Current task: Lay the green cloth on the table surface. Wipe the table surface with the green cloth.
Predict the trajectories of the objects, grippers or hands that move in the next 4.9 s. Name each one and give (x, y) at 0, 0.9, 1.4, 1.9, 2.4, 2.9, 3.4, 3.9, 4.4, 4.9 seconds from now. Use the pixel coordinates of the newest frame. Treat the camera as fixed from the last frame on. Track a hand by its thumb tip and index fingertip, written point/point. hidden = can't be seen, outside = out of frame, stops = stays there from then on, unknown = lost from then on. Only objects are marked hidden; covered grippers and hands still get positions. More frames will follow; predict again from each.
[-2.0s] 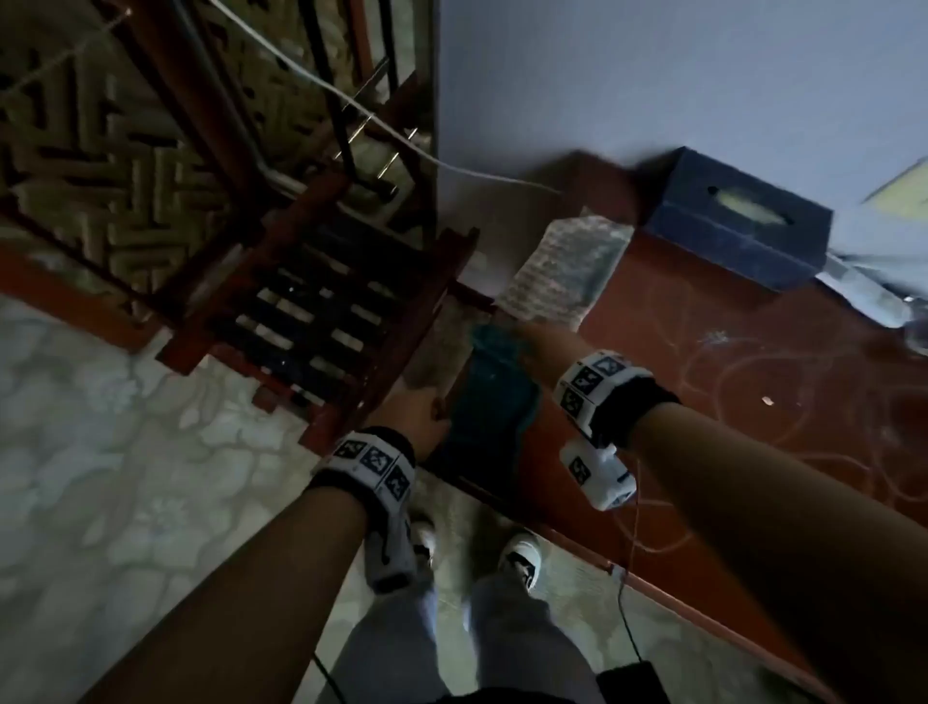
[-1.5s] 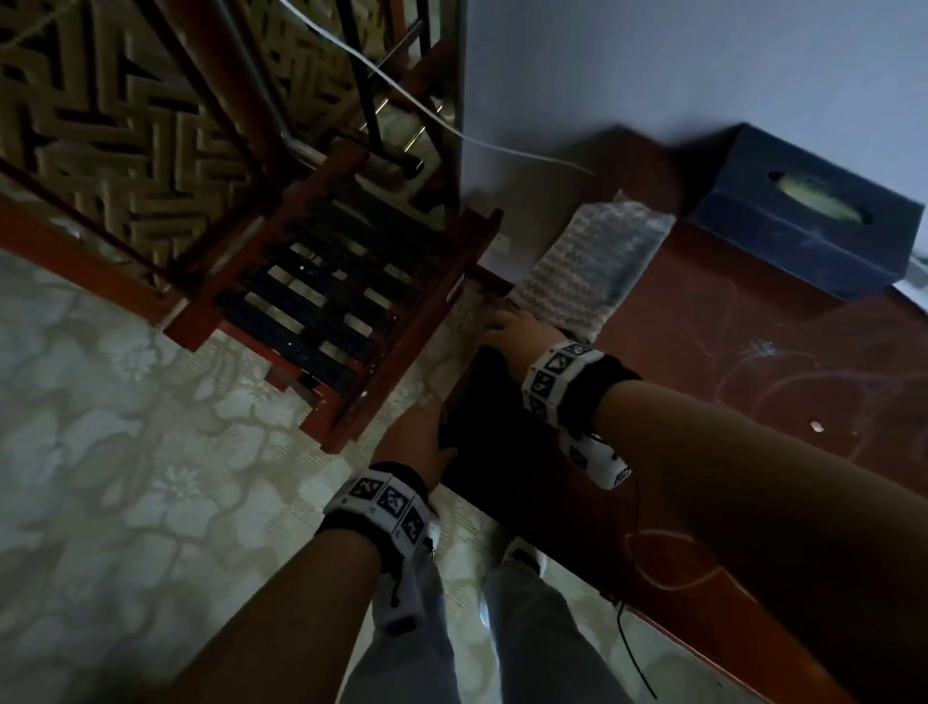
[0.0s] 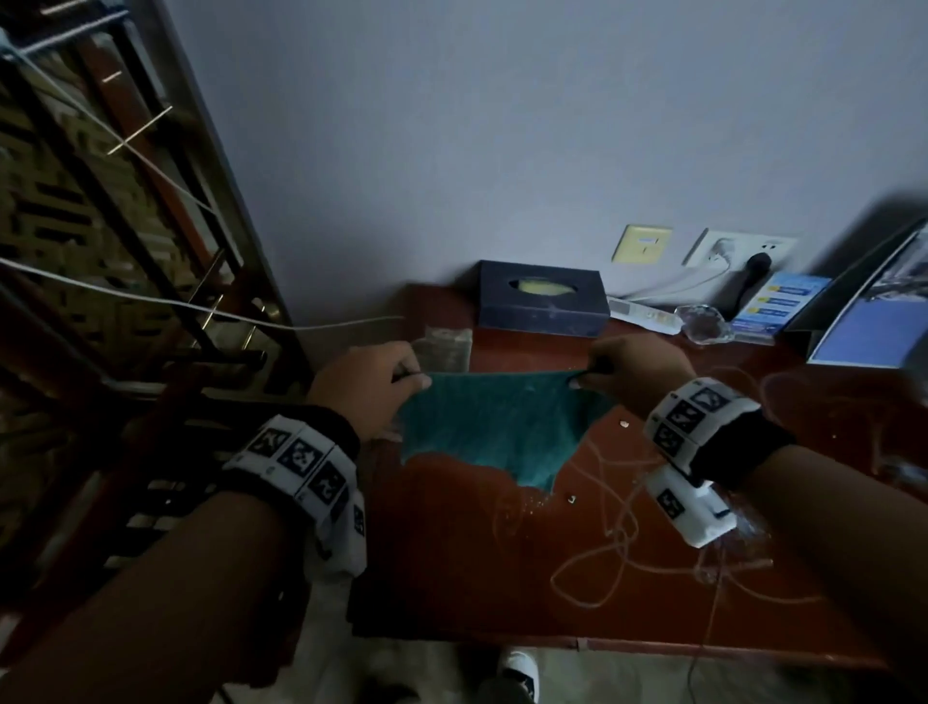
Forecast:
green cloth: (500, 421) (559, 319) (535, 361) (522, 368) (523, 367) (522, 362) (524, 401) (521, 385) (522, 412) (535, 456)
left hand: (427, 377)/(414, 383) (486, 304)/(491, 306) (487, 384)/(489, 377) (452, 468)/(444, 450) (472, 489)/(445, 442) (471, 492)/(447, 441) (471, 492)/(446, 444) (471, 491)/(446, 443) (477, 490)/(448, 443) (472, 476)/(446, 440)
right hand: (573, 380)/(596, 381) (624, 305)/(616, 306) (610, 383)/(601, 386) (543, 386)/(546, 357) (492, 388)/(505, 355) (480, 382)/(499, 349) (478, 434)/(498, 394) (470, 404)/(495, 368) (467, 443)/(490, 394) (483, 501)/(495, 437)

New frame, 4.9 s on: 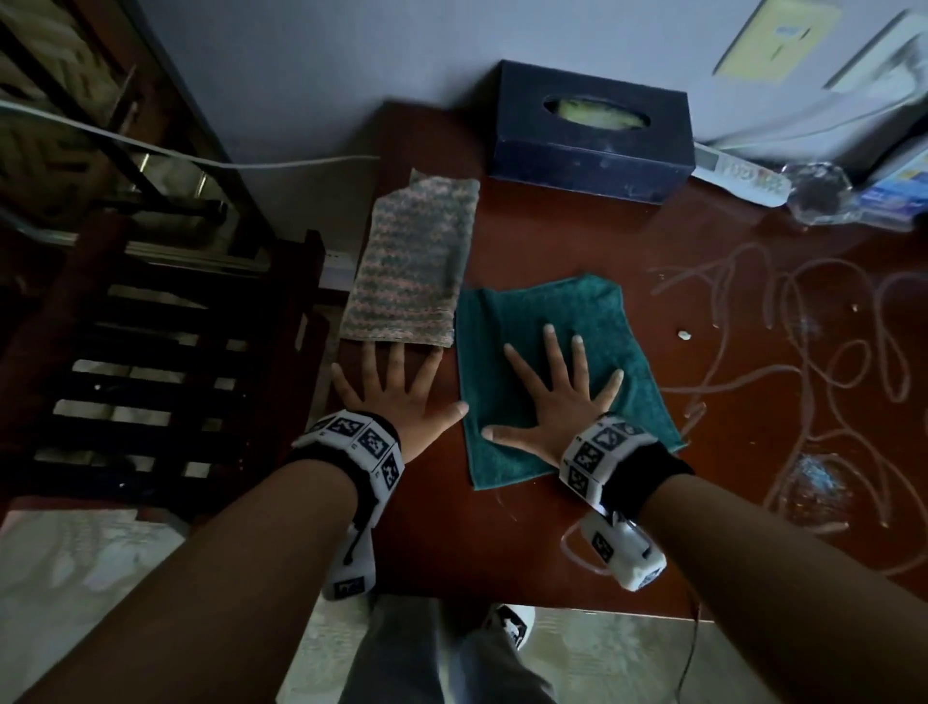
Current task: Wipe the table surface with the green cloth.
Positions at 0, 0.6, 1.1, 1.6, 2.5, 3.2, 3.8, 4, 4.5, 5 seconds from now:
green cloth: (558, 377) (561, 365) (557, 376) (560, 416) (572, 485) (616, 512) (608, 414) (605, 375) (595, 303) (612, 292)
left hand: (467, 400)/(435, 346) (451, 406)/(422, 355) (473, 416)/(423, 356) (473, 415)/(425, 359) (480, 431)/(424, 356) (541, 383)/(528, 330) (548, 385)/(526, 332) (548, 394)/(524, 333) (550, 398)/(518, 346) (550, 399)/(522, 347)
right hand: (480, 433)/(503, 346) (478, 395)/(509, 320) (464, 416)/(499, 333) (473, 460)/(501, 375) (489, 493)/(523, 405) (542, 538)/(554, 455) (540, 403)/(544, 341) (545, 363)/(547, 308) (536, 290)/(571, 235) (570, 314)/(566, 255)

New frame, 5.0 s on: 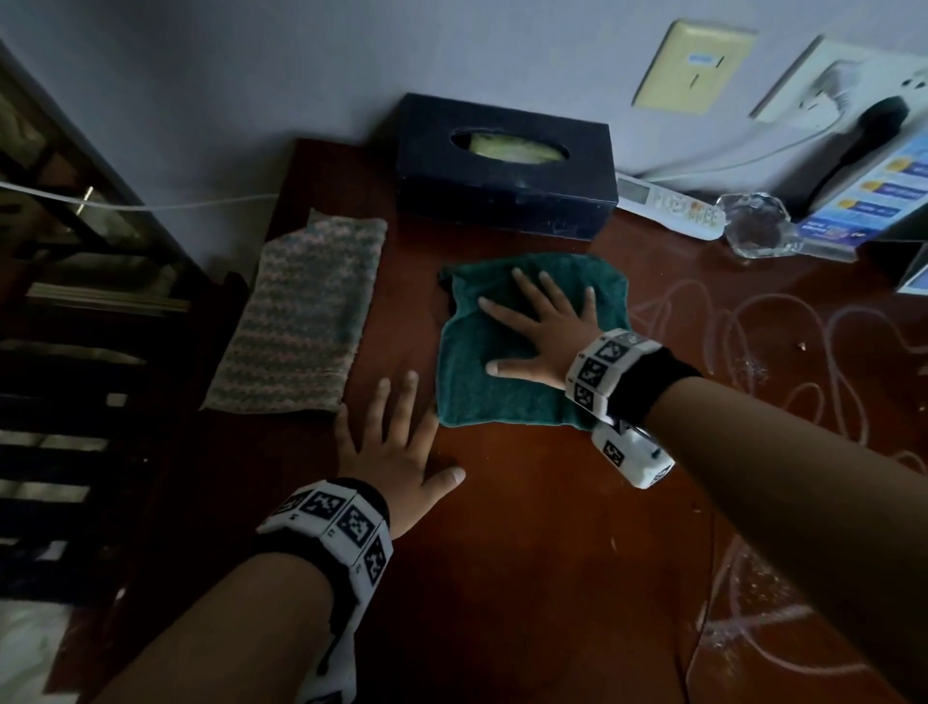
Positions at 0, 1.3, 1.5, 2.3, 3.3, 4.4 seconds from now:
green cloth: (534, 340) (595, 384) (594, 386) (541, 461) (585, 522) (611, 616)
left hand: (462, 469)/(435, 405) (464, 468)/(440, 391) (464, 468)/(440, 391) (459, 438)/(434, 375) (506, 487)/(450, 395) (514, 518)/(455, 397)
right hand: (487, 366)/(482, 299) (547, 364)/(596, 324) (532, 382)/(567, 328) (454, 527)/(457, 427) (504, 535)/(530, 442) (512, 605)/(573, 503)

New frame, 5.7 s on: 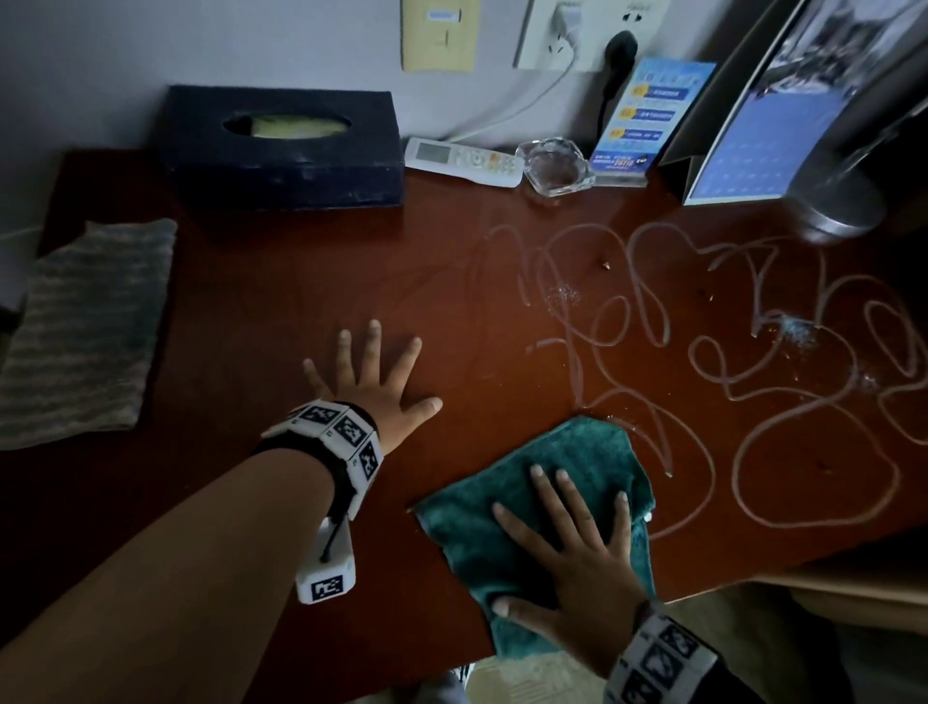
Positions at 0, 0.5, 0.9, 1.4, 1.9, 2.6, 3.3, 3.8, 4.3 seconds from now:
green cloth: (548, 530) (571, 508) (573, 507) (592, 482) (594, 463) (537, 423) (515, 343) (512, 351) (485, 324)
right hand: (490, 598)/(503, 509) (530, 581)/(531, 490) (546, 566)/(558, 480) (569, 535)/(563, 457) (549, 545)/(563, 440) (504, 526)/(499, 400) (432, 378)/(485, 311) (488, 380)/(445, 334) (435, 333)/(425, 274)

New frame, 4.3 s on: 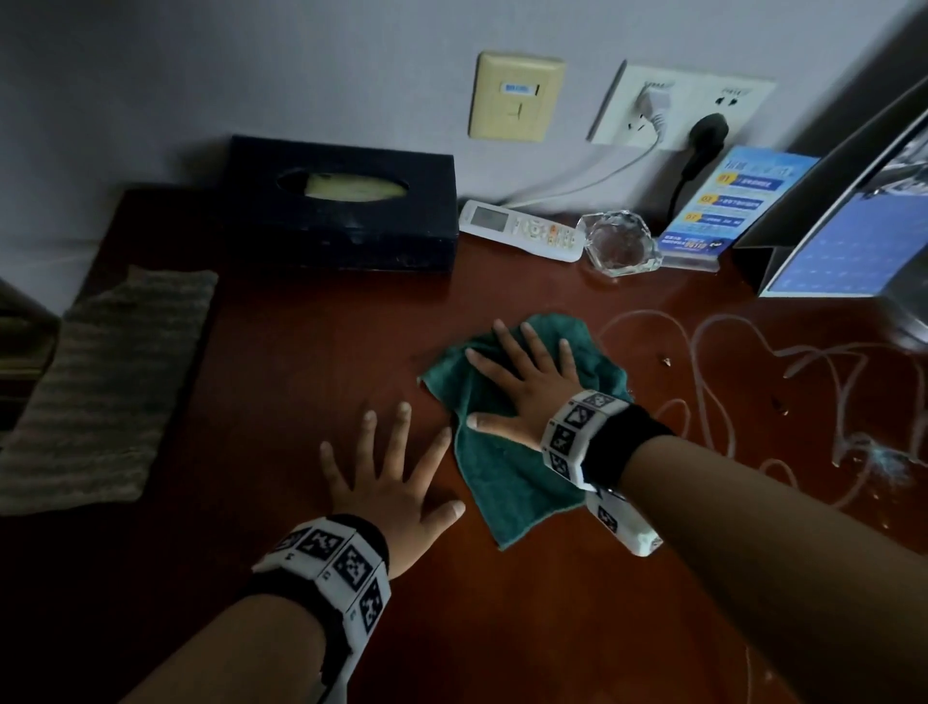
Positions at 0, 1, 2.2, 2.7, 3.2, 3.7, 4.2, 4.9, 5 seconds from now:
green cloth: (525, 418) (556, 354) (596, 420) (616, 379) (647, 395) (674, 474) (678, 499) stops
left hand: (465, 501)/(448, 429) (465, 507)/(449, 430) (466, 504)/(448, 428) (467, 505)/(450, 428) (467, 504)/(448, 428) (469, 504)/(446, 426) (472, 521)/(447, 451) stops
right hand: (468, 422)/(465, 353) (497, 365)/(510, 302) (562, 490)/(532, 382) (564, 384)/(577, 305) (600, 390)/(660, 336) (616, 468)/(697, 422) (612, 493)/(699, 448) (610, 496)/(678, 430) (635, 522)/(648, 430)

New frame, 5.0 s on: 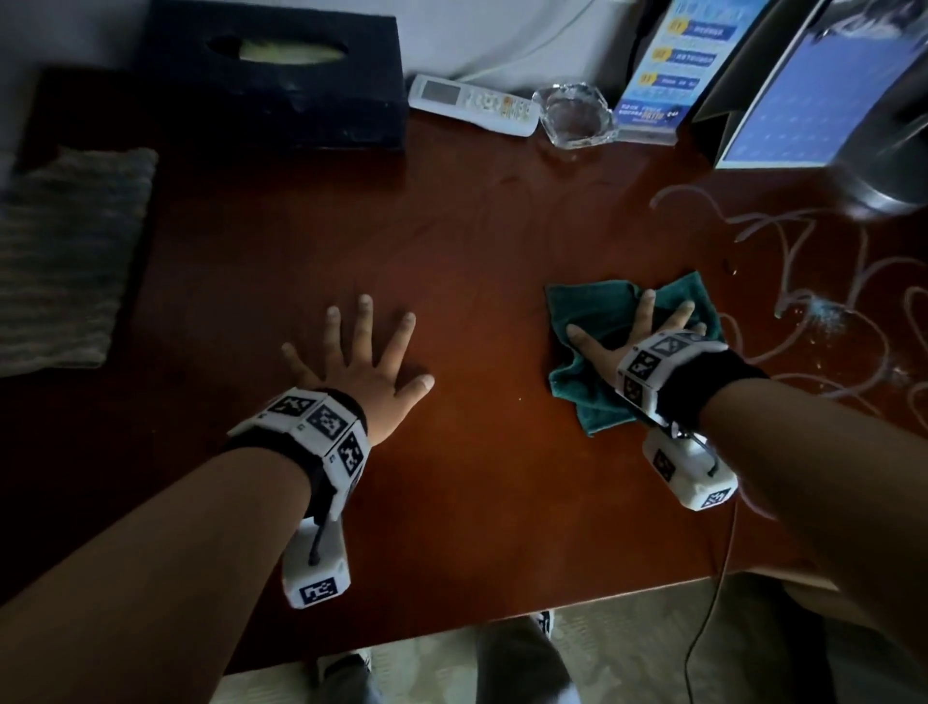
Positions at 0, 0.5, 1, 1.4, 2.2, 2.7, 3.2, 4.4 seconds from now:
green cloth: (629, 345) (629, 362) (585, 393) (527, 438) (565, 480) (638, 415) (684, 379) (735, 465)
left hand: (434, 371)/(408, 313) (434, 375)/(409, 313) (430, 367)/(410, 312) (379, 381)/(376, 337) (485, 400)/(450, 337) (563, 406)/(517, 344) (575, 431)/(516, 347) (575, 431)/(516, 346)
right hand: (589, 372)/(599, 281) (550, 348)/(633, 302) (498, 433)/(550, 334) (437, 498)/(463, 379) (527, 575)/(482, 462) (587, 489)/(570, 380) (603, 408)/(630, 322) (646, 492)/(677, 405)

